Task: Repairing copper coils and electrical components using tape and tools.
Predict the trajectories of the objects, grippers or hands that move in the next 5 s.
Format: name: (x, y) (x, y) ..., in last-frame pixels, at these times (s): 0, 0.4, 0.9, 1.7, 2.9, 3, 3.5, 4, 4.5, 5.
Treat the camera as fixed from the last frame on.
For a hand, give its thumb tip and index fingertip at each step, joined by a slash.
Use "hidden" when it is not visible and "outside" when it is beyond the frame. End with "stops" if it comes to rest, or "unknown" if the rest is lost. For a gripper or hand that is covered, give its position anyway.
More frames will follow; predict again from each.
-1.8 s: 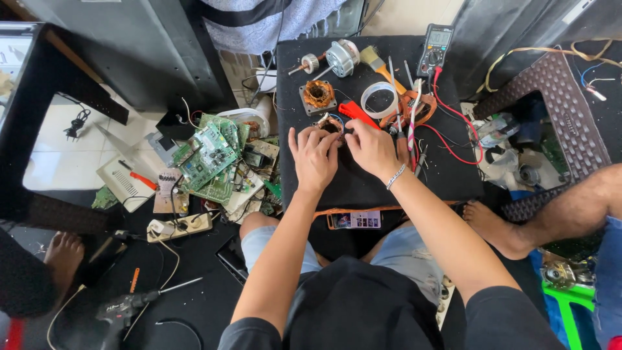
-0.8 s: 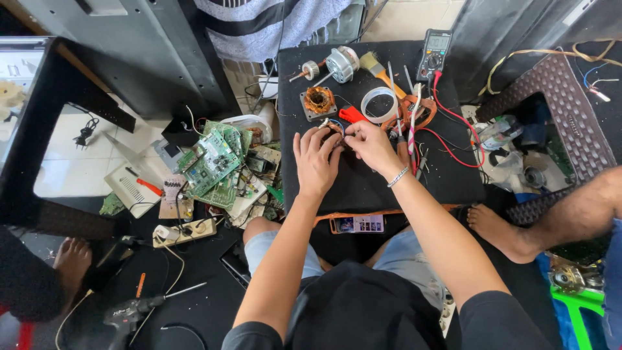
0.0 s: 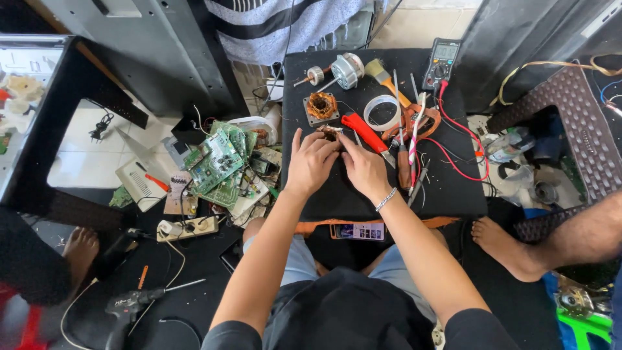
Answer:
left hand: (336, 153)/(337, 144) (336, 148)/(333, 146) (328, 151)/(333, 140) (335, 146)/(334, 141) (324, 143)/(322, 145) (326, 144)/(323, 146) (336, 156)/(327, 149) stops
right hand: (347, 154)/(341, 134) (346, 156)/(342, 143) (383, 128)/(381, 136) (364, 135)/(372, 122) (342, 150)/(340, 149) (346, 146)/(344, 146) (349, 156)/(346, 157) stops

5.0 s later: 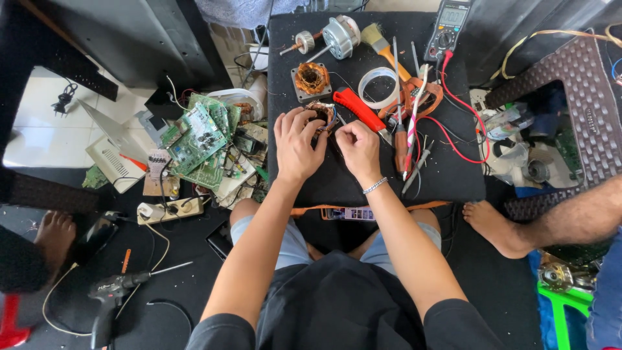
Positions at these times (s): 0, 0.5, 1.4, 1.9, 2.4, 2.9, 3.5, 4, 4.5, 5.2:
left hand: (325, 131)/(322, 123) (326, 131)/(321, 123) (325, 131)/(321, 124) (326, 131)/(321, 124) (332, 133)/(330, 130) (336, 127)/(334, 117) (331, 127)/(332, 125) (315, 134)/(322, 118) (319, 130)/(325, 123) (320, 131)/(325, 125)
right hand: (339, 133)/(338, 137) (336, 133)/(336, 137) (333, 134)/(332, 135) (337, 131)/(336, 133) (333, 135)/(330, 136) (345, 128)/(346, 126) (343, 129)/(346, 125) (340, 128)/(343, 130) stops

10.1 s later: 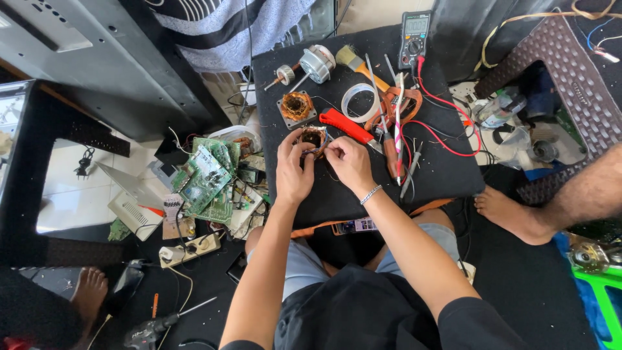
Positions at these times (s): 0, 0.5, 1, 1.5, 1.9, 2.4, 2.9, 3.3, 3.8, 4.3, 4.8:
left hand: (309, 154)/(312, 148) (311, 137)/(311, 142) (313, 140)/(314, 141) (311, 135)/(311, 138) (310, 136)/(312, 136) (310, 133)/(310, 135) (317, 138)/(316, 141) (318, 142)/(318, 145) (321, 143)/(320, 146) (322, 142)/(320, 146) (319, 163)/(317, 144)
right hand: (326, 151)/(329, 152) (328, 149)/(328, 146) (328, 149)/(329, 144) (330, 149)/(329, 144) (327, 149)/(329, 144) (344, 143)/(327, 137) (328, 143)/(324, 138) (328, 144)/(329, 137) (327, 144)/(326, 142) (324, 149)/(323, 143) (329, 147)/(330, 147)

